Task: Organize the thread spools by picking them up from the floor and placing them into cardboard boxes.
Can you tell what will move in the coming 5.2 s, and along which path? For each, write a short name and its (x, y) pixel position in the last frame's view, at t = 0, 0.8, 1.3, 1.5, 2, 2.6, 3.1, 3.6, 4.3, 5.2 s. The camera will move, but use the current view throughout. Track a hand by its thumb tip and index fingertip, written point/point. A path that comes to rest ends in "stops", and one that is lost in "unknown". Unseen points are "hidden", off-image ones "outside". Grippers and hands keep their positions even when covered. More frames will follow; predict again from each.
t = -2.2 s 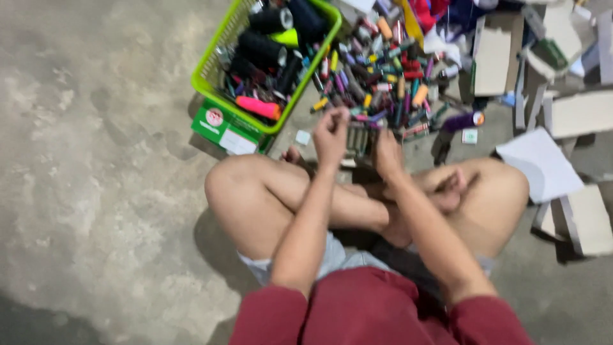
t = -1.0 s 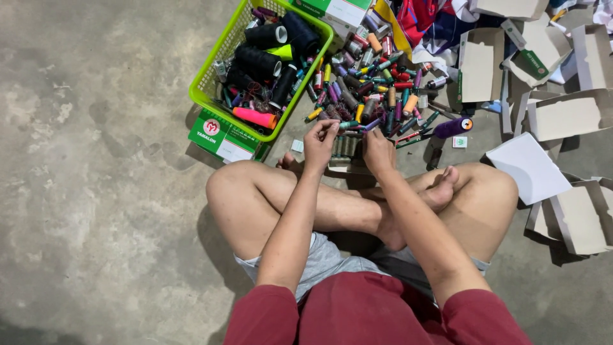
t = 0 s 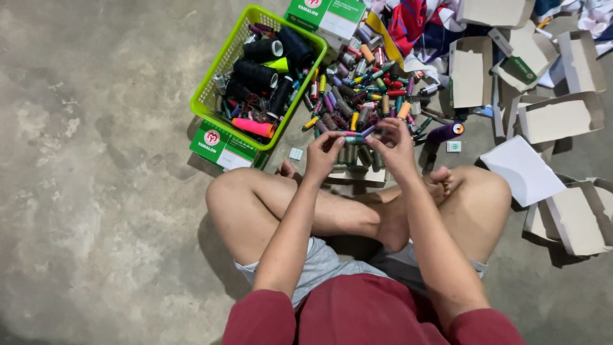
teal thread spool: (353, 140) outside outside outside hidden outside (353, 278) (389, 223) (376, 218) (398, 170)
left hand: (343, 138)/(345, 134) (378, 250)/(378, 237) (393, 321)/(394, 308) (402, 332)/(403, 323) (380, 314)/(380, 305) (381, 221)/(383, 212) (366, 186)/(368, 183) (368, 180)/(370, 175) (370, 180)/(371, 175) (363, 161)/(370, 154)
right hand: (368, 139)/(384, 120) (378, 252)/(383, 239) (398, 315)/(397, 316) (410, 335)/(409, 338) (387, 333)/(398, 324) (389, 230)/(386, 220) (370, 197)/(367, 190) (377, 188)/(375, 180) (374, 189)/(372, 182) (388, 155)/(380, 154)

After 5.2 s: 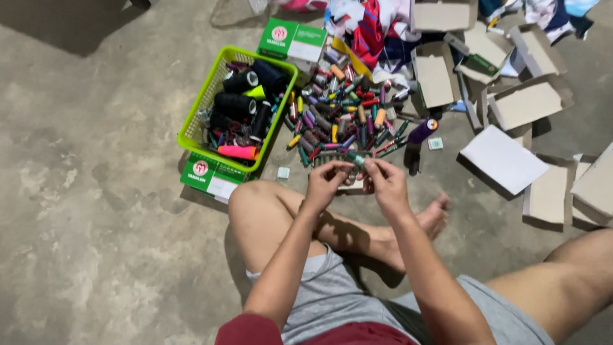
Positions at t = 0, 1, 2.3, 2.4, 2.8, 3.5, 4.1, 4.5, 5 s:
teal thread spool: (357, 160) (363, 169) (352, 172) (350, 170) (376, 182) stops
cardboard tray of green spools: (343, 168) (343, 168) (343, 168) (343, 168) (345, 172) (369, 190) stops
white cardboard tray: (504, 159) (504, 159) (504, 159) (504, 159) (504, 159) (504, 159) (504, 159) (499, 155) (487, 162)
left hand: (347, 171)/(352, 163) (331, 165)/(331, 158) (344, 174)/(345, 162) (343, 169)/(343, 160) (326, 160)/(319, 151) (327, 176)/(324, 166) (340, 175)/(341, 168) (342, 174)/(341, 168) (344, 172)/(344, 166)
right hand: (369, 162)/(361, 162) (369, 170)/(370, 166) (355, 179)/(358, 177) (351, 175)/(355, 172) (368, 171)/(374, 161) (395, 184)/(395, 178) (437, 186)/(442, 177) (477, 186)/(522, 155) (500, 178)/(497, 176)

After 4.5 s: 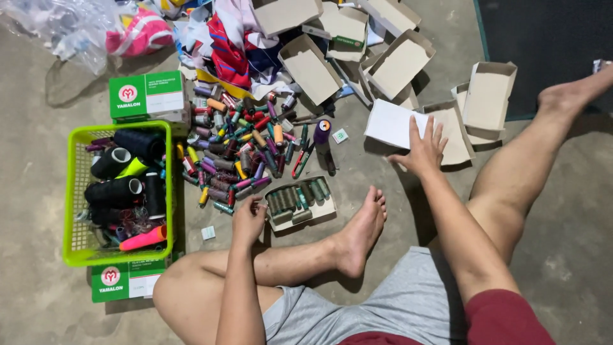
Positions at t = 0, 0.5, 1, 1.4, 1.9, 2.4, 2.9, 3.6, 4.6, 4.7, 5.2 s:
white cardboard tray: (396, 125) (389, 136) (367, 154) stops
empty cardboard tray: (287, 13) (287, 13) (287, 13) (287, 13) (287, 13) (286, 6) (399, 74) (388, 120) stops
green and white Yamalon box lid: (309, 70) (309, 70) (309, 70) (309, 70) (309, 70) (309, 70) (309, 70) (308, 69) (324, 106) (335, 151) (287, 193)
left hand: (264, 205)/(262, 199) (266, 203)/(263, 196) (359, 191)/(354, 168) (389, 142)/(386, 122) (305, 82)/(284, 78) (275, 36)/(275, 38) (363, 81)/(361, 78) (327, 75)/(340, 51) (324, 133)/(329, 126) (338, 174)/(337, 176) (261, 212)/(253, 194)
right hand: (390, 160)/(414, 117) (405, 147)/(402, 144) (379, 168)/(385, 150) (434, 165)/(383, 159) (395, 161)/(390, 159) (395, 162)/(390, 161) (400, 157)/(396, 156) (400, 154)/(406, 143) (421, 161)/(393, 147) (391, 177)/(364, 155) (314, 203)/(309, 171)

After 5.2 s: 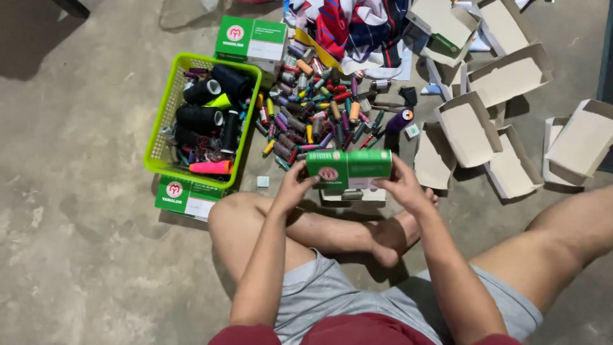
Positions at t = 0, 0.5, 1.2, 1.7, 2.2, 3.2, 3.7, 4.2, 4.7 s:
green and white Yamalon box lid: (349, 170) (475, 153) (354, 188) (357, 192) (357, 191) (354, 182) (355, 183) (356, 193) (355, 183)
left hand: (320, 179)/(317, 161) (321, 185)/(317, 179) (327, 190)/(321, 172) (330, 197)/(322, 180) (330, 195)/(323, 178) (329, 187)/(321, 177) (333, 184)/(324, 171) (332, 197)/(319, 194) (329, 183)/(323, 180)
right hand: (372, 187)/(378, 155) (448, 185)/(439, 164) (383, 201)/(393, 180) (383, 201)/(390, 183) (378, 198)/(388, 184) (380, 186)/(389, 178) (382, 183)/(386, 173) (381, 194)/(385, 179) (376, 188)/(382, 174)

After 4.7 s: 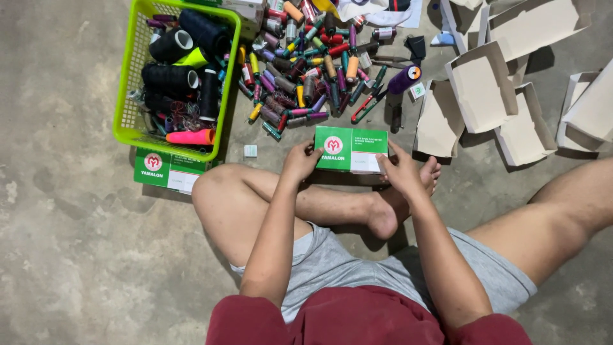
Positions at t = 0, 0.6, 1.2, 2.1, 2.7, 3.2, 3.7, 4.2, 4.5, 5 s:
green and white Yamalon box lid: (351, 149) (349, 148) (350, 143) (352, 139) (352, 138) (353, 140) (350, 145) (353, 149) (351, 155) (350, 169)
left hand: (324, 149)/(317, 144) (317, 168)/(321, 142) (311, 163)/(312, 145) (315, 157)/(321, 150) (319, 151)/(315, 150) (321, 154)/(315, 151) (321, 140)/(312, 144) (323, 144)/(310, 119) (320, 153)/(322, 121) (315, 144)/(323, 142)
right hand: (374, 155)/(382, 139) (367, 182)/(386, 140) (373, 171)/(385, 141) (375, 165)/(390, 136) (379, 165)/(392, 141) (380, 159)/(397, 146) (379, 157)/(387, 150) (380, 163)/(386, 143) (380, 168)/(392, 133) (379, 169)/(382, 149)

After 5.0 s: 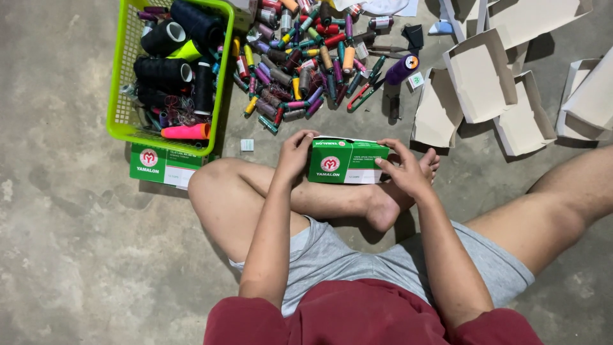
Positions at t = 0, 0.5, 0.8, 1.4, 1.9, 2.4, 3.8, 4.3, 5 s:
green and white Yamalon box lid: (348, 161) (349, 160) (348, 161) (349, 164) (349, 166) (348, 164) (353, 129) (276, 131) (174, 166)
left hand: (312, 136)/(321, 134) (314, 136)/(319, 130) (316, 143)/(320, 133) (312, 146)/(317, 137) (309, 153)/(324, 142) (313, 147)/(320, 137) (299, 115)/(314, 113) (266, 154)/(242, 144) (157, 179)/(155, 184)
right hand: (378, 160)/(380, 140) (378, 159)/(377, 139) (377, 160)/(374, 140) (375, 159)/(372, 139) (377, 162)/(375, 141) (376, 159)/(373, 139) (374, 155)/(376, 142) (311, 165)/(315, 152) (205, 178)/(203, 165)

